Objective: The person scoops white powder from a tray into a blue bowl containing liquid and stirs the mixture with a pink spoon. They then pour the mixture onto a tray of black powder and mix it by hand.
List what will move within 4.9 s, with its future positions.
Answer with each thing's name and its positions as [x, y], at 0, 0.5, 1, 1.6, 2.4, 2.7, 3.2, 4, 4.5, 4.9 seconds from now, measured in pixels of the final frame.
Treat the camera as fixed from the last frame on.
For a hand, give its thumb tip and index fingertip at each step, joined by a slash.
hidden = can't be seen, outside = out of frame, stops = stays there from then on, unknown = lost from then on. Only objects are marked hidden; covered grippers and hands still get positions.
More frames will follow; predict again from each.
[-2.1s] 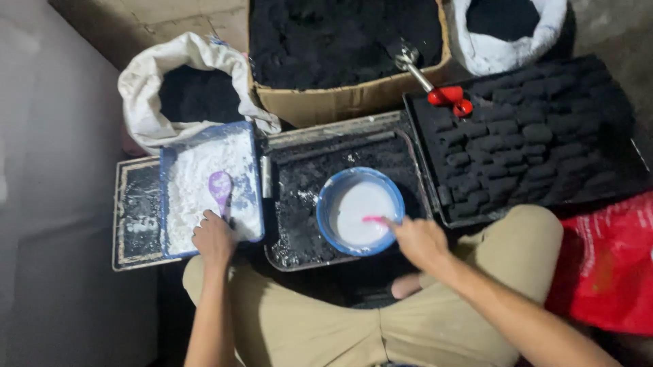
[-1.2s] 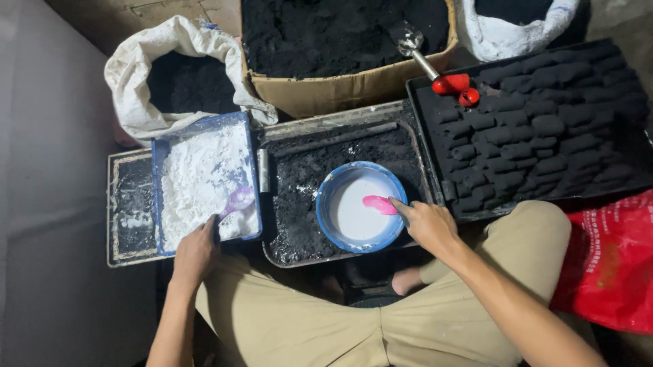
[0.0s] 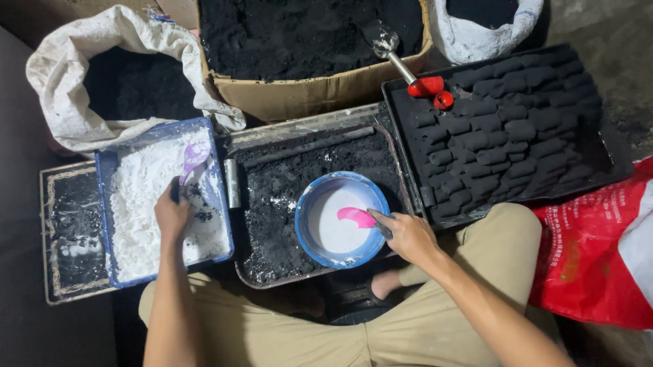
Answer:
purple plastic scoop: [187, 170] [137, 183] [173, 158] [169, 170] [322, 244] [243, 213] [178, 231] stops
pink spoon: [368, 220] [369, 221] [369, 220] [369, 220] [375, 215] [381, 209] [358, 237] [363, 210] [369, 228] [339, 249]
left hand: [184, 197]/[180, 179] [119, 201]/[120, 191] [152, 183]/[160, 161] [160, 187]/[157, 177] [286, 279]/[306, 250] [234, 261]/[231, 238] [227, 240]/[213, 227] [298, 217]/[296, 213] [299, 218]/[302, 217] [298, 219]/[301, 216]
right hand: [381, 229]/[370, 215] [384, 231]/[370, 211] [383, 231]/[371, 210] [379, 229]/[370, 210] [394, 231]/[377, 205] [396, 219]/[382, 200] [380, 241]/[360, 239] [385, 221]/[365, 211] [391, 242]/[370, 229] [363, 259]/[342, 247]

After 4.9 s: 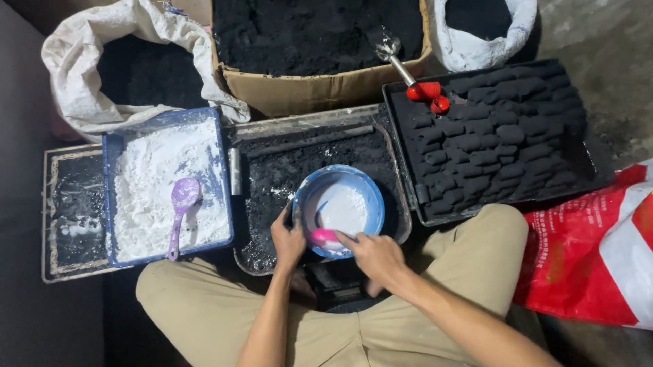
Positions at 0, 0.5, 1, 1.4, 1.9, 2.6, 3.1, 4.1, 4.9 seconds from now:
pink spoon: [336, 238] [338, 218] [362, 209] [336, 240] [353, 208] [359, 209] [361, 231] [365, 221] [353, 190]
right hand: [359, 248]/[339, 236] [358, 231]/[338, 217] [381, 224]/[359, 208] [357, 253]/[335, 236] [373, 226]/[352, 208] [379, 224]/[356, 208] [383, 247]/[358, 230] [387, 233]/[366, 221] [376, 205]/[354, 190]

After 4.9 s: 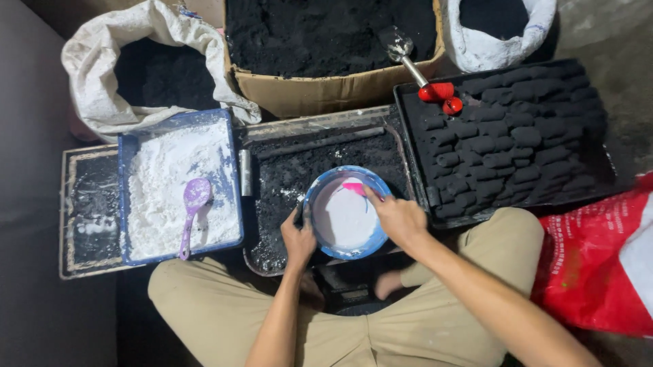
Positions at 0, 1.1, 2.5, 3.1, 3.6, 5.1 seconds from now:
pink spoon: [364, 191] [367, 235] [372, 222] [375, 236] [336, 221] [353, 242]
left hand: [307, 206]/[311, 206] [309, 206]/[313, 209] [316, 234]/[310, 226] [316, 234]/[313, 231] stops
right hand: [387, 206]/[365, 191] [391, 249]/[368, 234] [390, 233]/[370, 220] [395, 243]/[374, 235] [360, 235]/[337, 220] [377, 246]/[354, 239]

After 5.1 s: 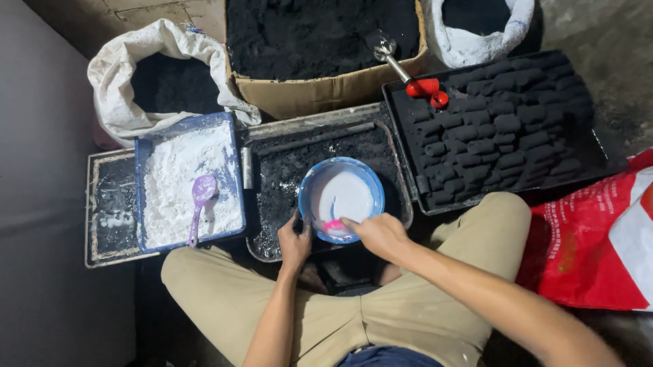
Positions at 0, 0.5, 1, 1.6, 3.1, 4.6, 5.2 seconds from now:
pink spoon: [344, 225] [353, 183] [368, 207] [357, 222] [367, 200] [360, 184] [368, 191]
right hand: [366, 228]/[345, 222] [370, 193]/[353, 185] [383, 215]/[365, 204] [376, 233]/[355, 220] [386, 211]/[368, 200] [379, 199]/[360, 183] [384, 201]/[368, 189]

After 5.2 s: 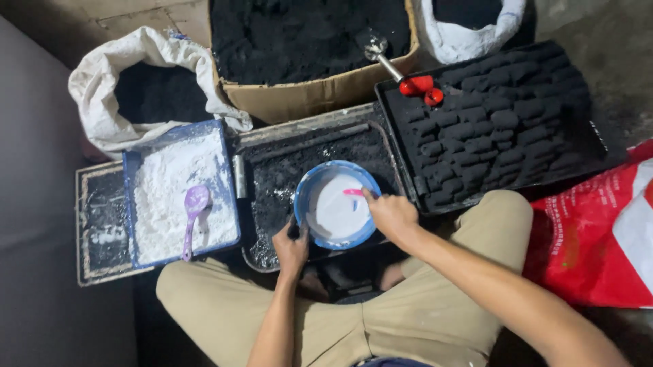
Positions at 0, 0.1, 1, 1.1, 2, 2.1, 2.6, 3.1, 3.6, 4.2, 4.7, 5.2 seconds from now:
pink spoon: [364, 194] [355, 182] [352, 211] [365, 210] [355, 181] [337, 184] [365, 201] [340, 230] [328, 202] [332, 188] [359, 186] [360, 199]
right hand: [381, 203]/[364, 191] [371, 196]/[356, 182] [371, 218]/[352, 209] [387, 219]/[367, 207] [369, 194]/[356, 182] [352, 198]/[340, 188] [376, 206]/[359, 200] [357, 233]/[339, 229] [345, 216]/[325, 201] [346, 203]/[326, 190] [372, 192]/[358, 185] [380, 208]/[359, 196]

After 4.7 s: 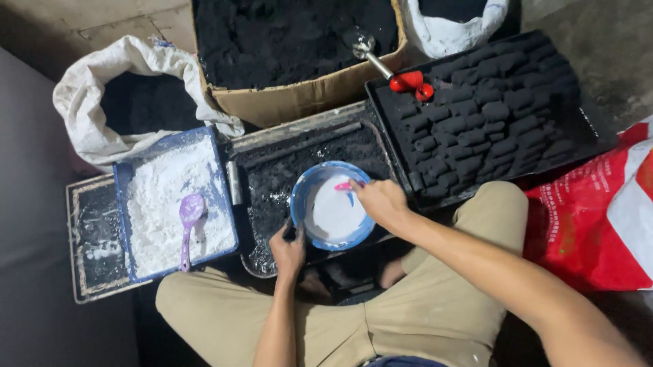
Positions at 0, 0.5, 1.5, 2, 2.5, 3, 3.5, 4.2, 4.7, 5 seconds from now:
pink spoon: [354, 187] [356, 200] [361, 193] [333, 181] [332, 215] [353, 221] [362, 193] [361, 190] [340, 181] [352, 222]
right hand: [368, 192]/[353, 186] [377, 207]/[355, 197] [383, 203]/[363, 194] [355, 194]/[334, 180] [353, 224]/[332, 211] [372, 229]/[354, 220] [380, 206]/[362, 196] [383, 202]/[364, 193] [361, 194]/[344, 184] [374, 233]/[355, 223]

